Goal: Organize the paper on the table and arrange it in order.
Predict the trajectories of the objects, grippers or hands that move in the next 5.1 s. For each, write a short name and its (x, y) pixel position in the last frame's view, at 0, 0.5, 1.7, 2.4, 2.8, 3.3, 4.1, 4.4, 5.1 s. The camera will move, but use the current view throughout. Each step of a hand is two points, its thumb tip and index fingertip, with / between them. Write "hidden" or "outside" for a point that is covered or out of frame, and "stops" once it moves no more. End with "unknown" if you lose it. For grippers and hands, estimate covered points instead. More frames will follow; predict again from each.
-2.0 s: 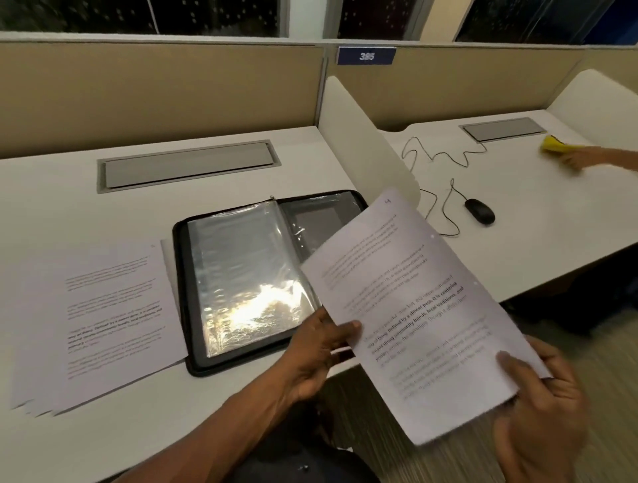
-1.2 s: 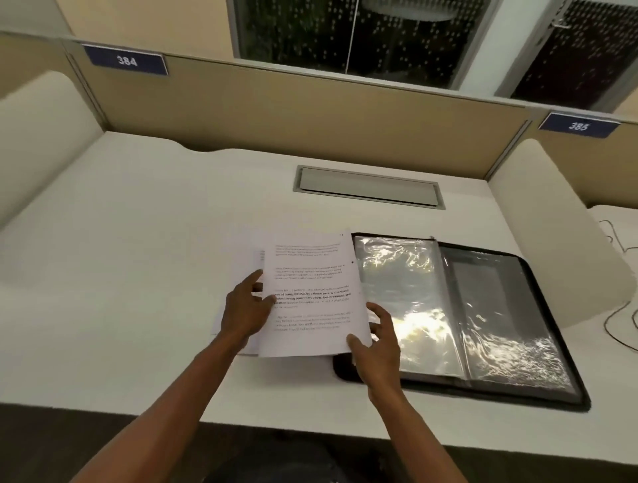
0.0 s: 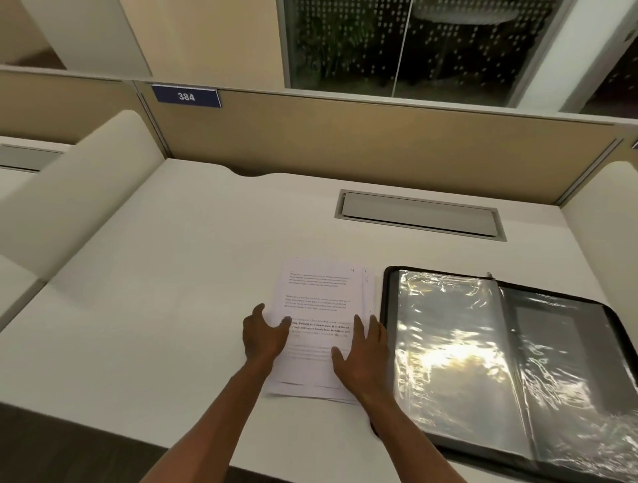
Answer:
printed paper sheet: (317, 324) (318, 320) (286, 326) (294, 334) (293, 332) (293, 332) (294, 332) (296, 330) (287, 339)
stack of printed papers: (321, 334) (321, 332) (299, 334) stops
left hand: (289, 316)/(262, 304) (287, 320)/(287, 301) (269, 314)/(258, 287) (271, 322)/(266, 294) (271, 322)/(266, 295) (272, 321)/(266, 294) (272, 321)/(266, 294) (271, 321)/(268, 295) (266, 324)/(268, 297)
right hand: (334, 343)/(360, 315) (331, 348)/(354, 319) (316, 326)/(314, 320) (321, 303)/(336, 292) (327, 296)/(337, 280) (334, 304)/(335, 289) (335, 289)/(341, 286) (327, 280)/(335, 277) (328, 289)/(322, 291)

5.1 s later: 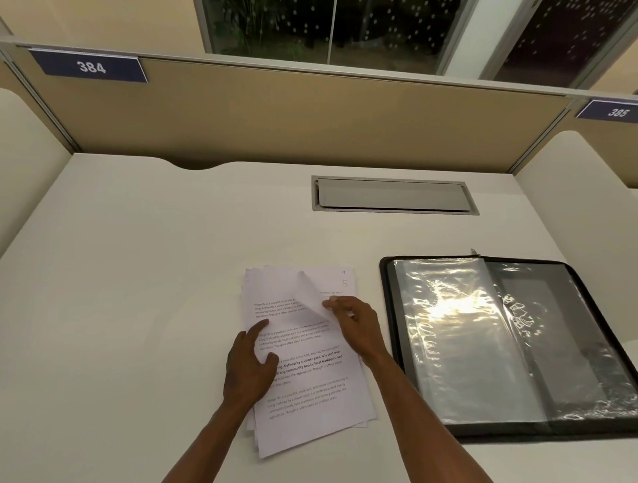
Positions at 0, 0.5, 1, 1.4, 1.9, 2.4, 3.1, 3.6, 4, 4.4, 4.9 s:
printed paper sheet: (302, 367) (302, 362) (304, 365) (302, 369) (300, 374) (300, 374) (305, 366) (281, 387) (286, 404) (278, 373) (281, 372)
left hand: (272, 354)/(268, 321) (273, 354)/(267, 321) (277, 347)/(274, 322) (287, 321)/(279, 325) (286, 327)/(282, 338) (286, 326)/(283, 339) (283, 321)/(284, 330) (282, 329)/(272, 329) (290, 329)/(262, 315) (303, 317)/(286, 288) (307, 310)/(284, 282)
right hand: (336, 300)/(328, 303) (345, 292)/(348, 295) (319, 300)/(326, 295) (294, 317)/(301, 306) (320, 302)/(321, 293) (307, 330)/(323, 300) (326, 314)/(329, 295) (317, 322)/(329, 299) (337, 316)/(343, 309) (315, 320)/(317, 315) (338, 305)/(352, 293)

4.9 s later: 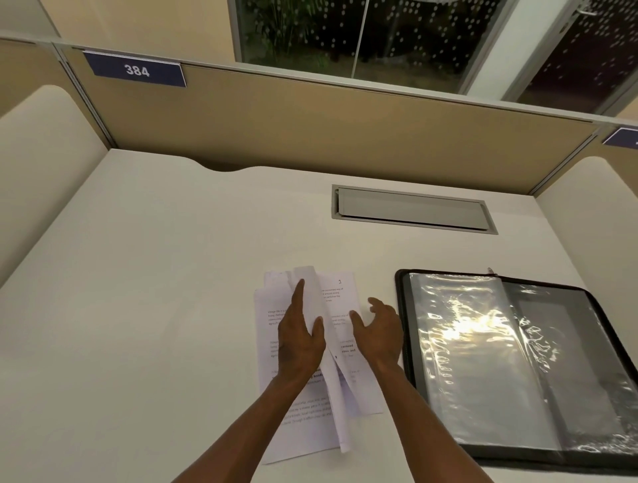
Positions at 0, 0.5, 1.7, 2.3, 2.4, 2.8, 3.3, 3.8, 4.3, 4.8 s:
printed paper sheet: (294, 373) (296, 372) (315, 359) stops
stack of printed papers: (314, 364) (316, 361) (324, 352) stops
printed paper sheet 1: (344, 319) (344, 332) (445, 327) (264, 279) (215, 266) (146, 240) (118, 217) (109, 203) (107, 205) (105, 208)
left hand: (324, 314)/(302, 286) (326, 314)/(309, 287) (377, 315)/(360, 282) (229, 272)/(227, 252) (195, 264)/(190, 244) (120, 236)/(119, 217) (104, 220)/(95, 218) (85, 216)/(82, 205) (73, 223)/(73, 214) (193, 276)/(192, 259)
right hand: (353, 313)/(367, 302) (353, 304)/(359, 300) (498, 304)/(502, 299) (311, 272)/(333, 246) (272, 286)/(293, 249) (189, 277)/(197, 259) (141, 237)/(155, 221) (119, 232)/(138, 209) (114, 239)/(129, 212) (259, 302)/(271, 292)

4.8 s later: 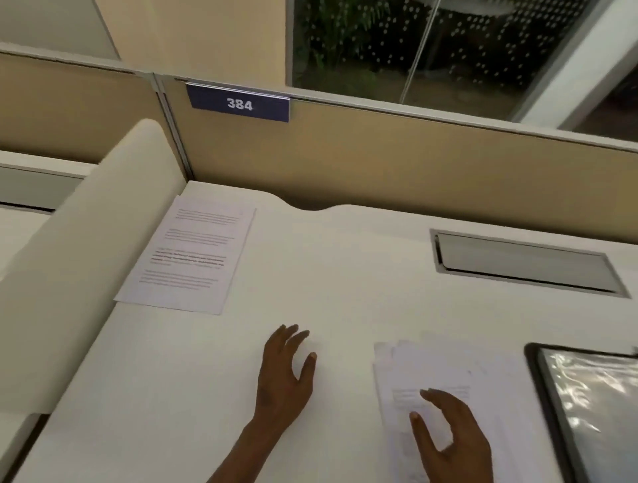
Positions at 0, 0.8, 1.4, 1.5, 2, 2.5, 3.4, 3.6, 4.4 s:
printed paper sheet 2: hidden hidden (509, 435) (511, 437) (586, 470) outside (330, 314) (314, 302) (292, 268)
left hand: (312, 356)/(308, 334) (417, 427)/(409, 388) (429, 423)/(420, 384) (432, 422)/(422, 383) (441, 428)/(431, 389) (551, 454)/(512, 391) (276, 311)/(263, 283) (268, 312)/(253, 273) (252, 290)/(238, 271)
right hand: (415, 415)/(420, 394) (515, 436)/(529, 420) (542, 421)/(539, 427) (546, 423)/(546, 426) outside outside (376, 369)/(395, 335) (344, 340)/(361, 312) (300, 310)/(311, 292)

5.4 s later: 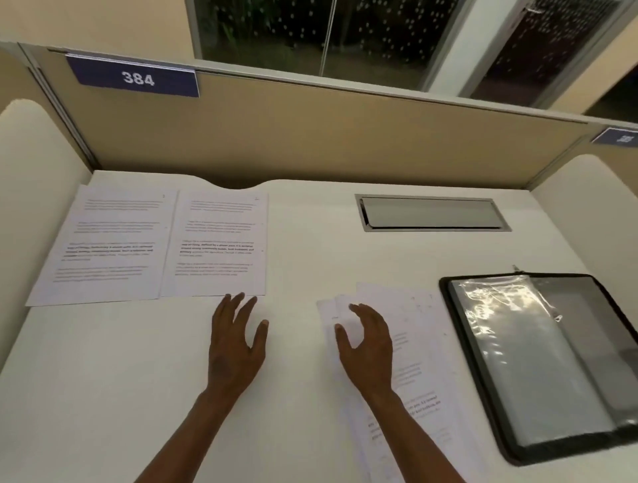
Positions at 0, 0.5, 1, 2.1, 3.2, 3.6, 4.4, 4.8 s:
printed paper sheet: (404, 403) (404, 403) (401, 415) (387, 429) (374, 428) (382, 424) (381, 389) (381, 389)
stack of printed papers: (404, 383) (404, 383) (408, 403) (396, 402) (373, 404) (378, 402) (380, 367) (380, 367)
printed paper sheet 3: hidden hidden hidden (452, 343) (472, 356) (550, 323) (406, 286) (338, 255)
left hand: (263, 322)/(252, 298) (370, 407)/(355, 373) (394, 407)/(368, 379) (422, 372)/(404, 359) (438, 379)/(417, 354) (466, 385)/(437, 344) (355, 303)/(345, 288) (298, 260)/(281, 251)
right hand: (340, 327)/(352, 308) (427, 368)/(443, 350) (450, 369)/(451, 354) (427, 379)/(418, 371) (508, 334)/(504, 332) (608, 317)/(599, 313) (456, 267)/(452, 266) (372, 260)/(379, 242)

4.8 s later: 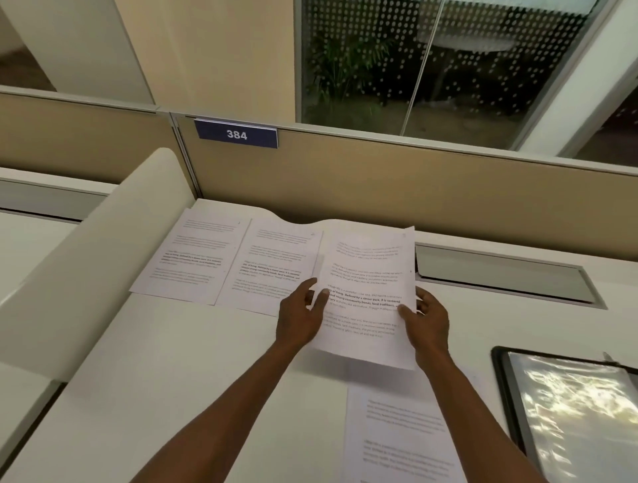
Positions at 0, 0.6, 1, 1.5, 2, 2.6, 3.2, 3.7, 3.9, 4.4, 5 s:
printed paper sheet: (404, 448) (404, 448) (404, 448) (404, 448) (404, 448) (404, 448) outside outside outside (397, 480) (397, 480)
stack of printed papers: (409, 428) (409, 428) (409, 428) (409, 428) (409, 428) (409, 428) (402, 465) (405, 475) (411, 478) (394, 448) (394, 448)
printed paper sheet 3: (367, 294) (357, 281) stops
printed paper sheet 4: hidden hidden hidden hidden hidden hidden outside outside outside (479, 459) (474, 314)
left hand: (325, 291)/(314, 280) (320, 306)/(306, 305) (323, 315)/(307, 303) (323, 316)/(309, 300) (339, 341)/(328, 318) (372, 430)/(362, 395) outside/(453, 441) outside/(458, 456) (482, 481)/(473, 454) (467, 417)/(458, 390) (438, 305)/(424, 281)
right hand: (401, 305)/(412, 288) (385, 289)/(394, 277) (377, 297)/(393, 280) (373, 309)/(381, 296) (428, 350)/(437, 342) (478, 437)/(488, 420) (487, 449)/(480, 441) (487, 458)/(514, 441) (495, 461)/(497, 447) (520, 439)/(522, 409) (508, 323)/(521, 296)

